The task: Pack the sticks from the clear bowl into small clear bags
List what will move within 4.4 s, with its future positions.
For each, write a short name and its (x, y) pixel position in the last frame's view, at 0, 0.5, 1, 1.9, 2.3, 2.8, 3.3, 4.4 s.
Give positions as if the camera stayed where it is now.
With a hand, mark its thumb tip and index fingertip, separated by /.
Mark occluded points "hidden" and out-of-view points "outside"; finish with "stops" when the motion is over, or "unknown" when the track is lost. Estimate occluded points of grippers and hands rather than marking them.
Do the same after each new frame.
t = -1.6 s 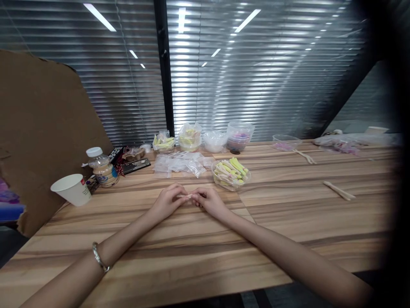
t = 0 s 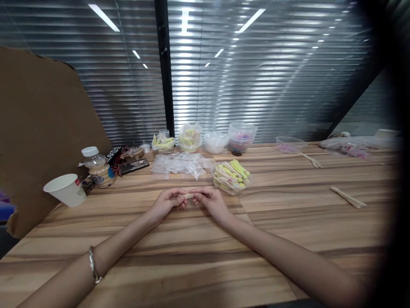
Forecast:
small bunch of pale sticks: (189, 196) (190, 193) (190, 189) (194, 184) (194, 186) (190, 193) (187, 196) (186, 200)
small clear zip bag: hidden hidden hidden (172, 189) (172, 191) (174, 194) (180, 200) (185, 205)
left hand: (186, 197)/(189, 196) (181, 189)/(186, 184) (160, 172)/(161, 170) (176, 190)/(182, 183) (182, 199)/(171, 173) (181, 203)/(172, 175) (184, 211)/(180, 182) (188, 222)/(189, 189)
right hand: (195, 194)/(190, 193) (196, 191)/(194, 191) (199, 188)/(196, 187) (201, 188)/(199, 183) (203, 186)/(202, 184) (198, 191)/(199, 190) (195, 194)/(193, 193) (192, 200)/(187, 194)

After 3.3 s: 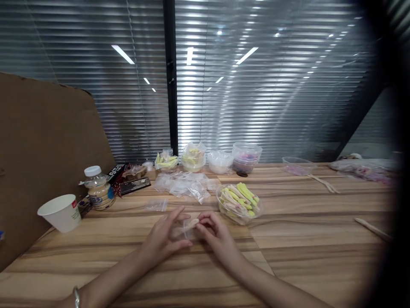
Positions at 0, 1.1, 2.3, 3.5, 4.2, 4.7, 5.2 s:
small bunch of pale sticks: (190, 225) (189, 231) (189, 227) (184, 222) (186, 237) (189, 244) (189, 242)
small clear zip bag: (183, 230) (188, 237) (193, 233) (186, 228) (188, 238) stops
left hand: (187, 245)/(183, 207) (192, 259)/(194, 217) (189, 232)/(188, 217) (189, 227)/(184, 218) (193, 239)/(191, 220) (189, 227)/(184, 228) (187, 225)/(181, 226)

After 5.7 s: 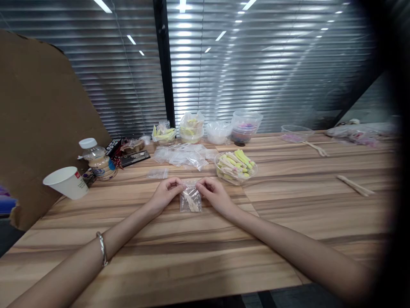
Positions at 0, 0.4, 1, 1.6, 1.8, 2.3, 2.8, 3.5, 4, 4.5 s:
small bunch of pale sticks: (191, 202) (191, 205) (193, 205) (193, 207) (194, 206) (191, 200) (190, 200) (187, 196) (187, 186) (188, 180)
small clear zip bag: (190, 198) (191, 202) (193, 202) (194, 204) (194, 203) (190, 195) (189, 196) (187, 193) (187, 182) (190, 180)
left hand: (187, 186)/(182, 189) (189, 189)/(186, 192) (191, 191)/(187, 193) (192, 192)/(188, 195) (192, 192)/(189, 194) (184, 183)/(182, 186) (187, 184)/(183, 189) (185, 183)/(186, 185) (185, 184)/(181, 173) (186, 183)/(189, 178)
right hand: (198, 185)/(200, 191) (195, 189)/(195, 194) (194, 189)/(194, 194) (194, 191)/(193, 195) (194, 191)/(194, 194) (198, 185)/(198, 188) (198, 184)/(198, 188) (194, 189)/(194, 192) (198, 184)/(197, 188) (197, 190)/(189, 183)

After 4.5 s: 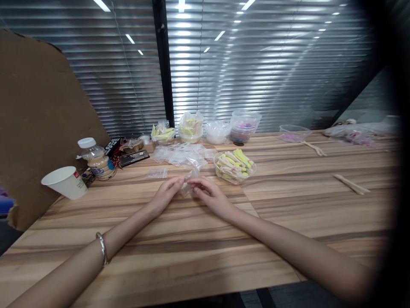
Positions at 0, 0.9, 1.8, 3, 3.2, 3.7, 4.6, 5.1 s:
small bunch of pale sticks: (187, 180) (136, 169) (135, 173) stops
small clear zip bag: (190, 180) (136, 169) (135, 173) stops
small clear zip bag: (157, 173) (157, 173) (183, 195) (176, 180) (164, 177) (170, 185) (187, 201) (183, 202)
small bunch of pale sticks: hidden hidden hidden hidden (218, 157) (206, 172) (219, 233) (217, 234)
left hand: (185, 182)/(188, 178) (136, 169)/(136, 167) (187, 200)/(188, 190) (178, 184)/(175, 169) (169, 176)/(165, 161) (166, 172)/(175, 168) (186, 194)/(197, 191) (186, 191)/(197, 191)
right hand: (196, 189)/(188, 183) (196, 192)/(188, 187) (195, 194)/(187, 193) (233, 165)/(232, 161) (232, 161)/(227, 153) (215, 172)/(211, 168) (194, 209)/(185, 208) (192, 207)/(187, 211)

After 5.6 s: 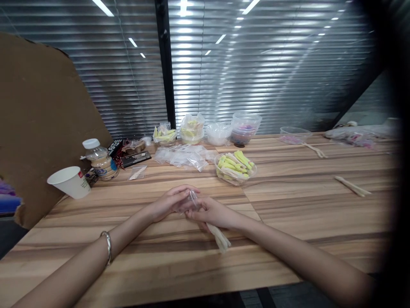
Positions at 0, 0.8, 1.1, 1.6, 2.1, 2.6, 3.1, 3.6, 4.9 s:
small clear zip bag: (189, 201) (185, 205) (191, 188) (197, 174) (192, 187) (186, 188) (186, 187) (179, 183) (180, 183)
small bunch of pale sticks: (218, 236) (218, 233) (217, 214) (217, 204) (218, 223) (216, 222) (211, 222) (198, 188) (191, 181)
left hand: (189, 192)/(198, 192) (190, 191)/(196, 190) (178, 177)/(191, 179) (182, 182)/(181, 171) (194, 196)/(195, 176) (191, 195)/(191, 178) (194, 193)/(192, 175) (188, 185)/(183, 173) (187, 187)/(184, 173)
right hand: (189, 217)/(181, 213) (189, 218)/(186, 220) (197, 195)/(191, 196) (202, 183)/(193, 181) (195, 197)/(184, 191) (193, 198)/(185, 186) (194, 196)/(189, 181) (204, 180)/(198, 178) (203, 183)/(203, 179)

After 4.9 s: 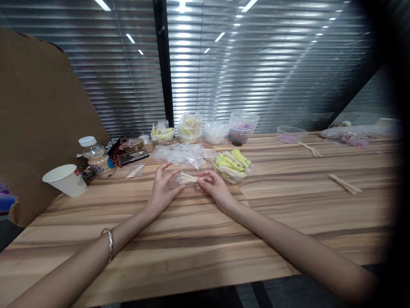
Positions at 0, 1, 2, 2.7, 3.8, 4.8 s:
small clear zip bag: (177, 181) (183, 183) (189, 191) (194, 198) (184, 184) (186, 188)
left hand: (184, 185)/(181, 171) (190, 192)/(186, 171) (193, 204)/(194, 179) (195, 210)/(203, 190) (187, 185)/(185, 176) (188, 187)/(186, 179)
right hand: (200, 181)/(200, 177) (199, 184)/(194, 179) (199, 187)/(201, 189) (200, 190)/(195, 184) (198, 180)/(194, 180) (196, 184)/(195, 186)

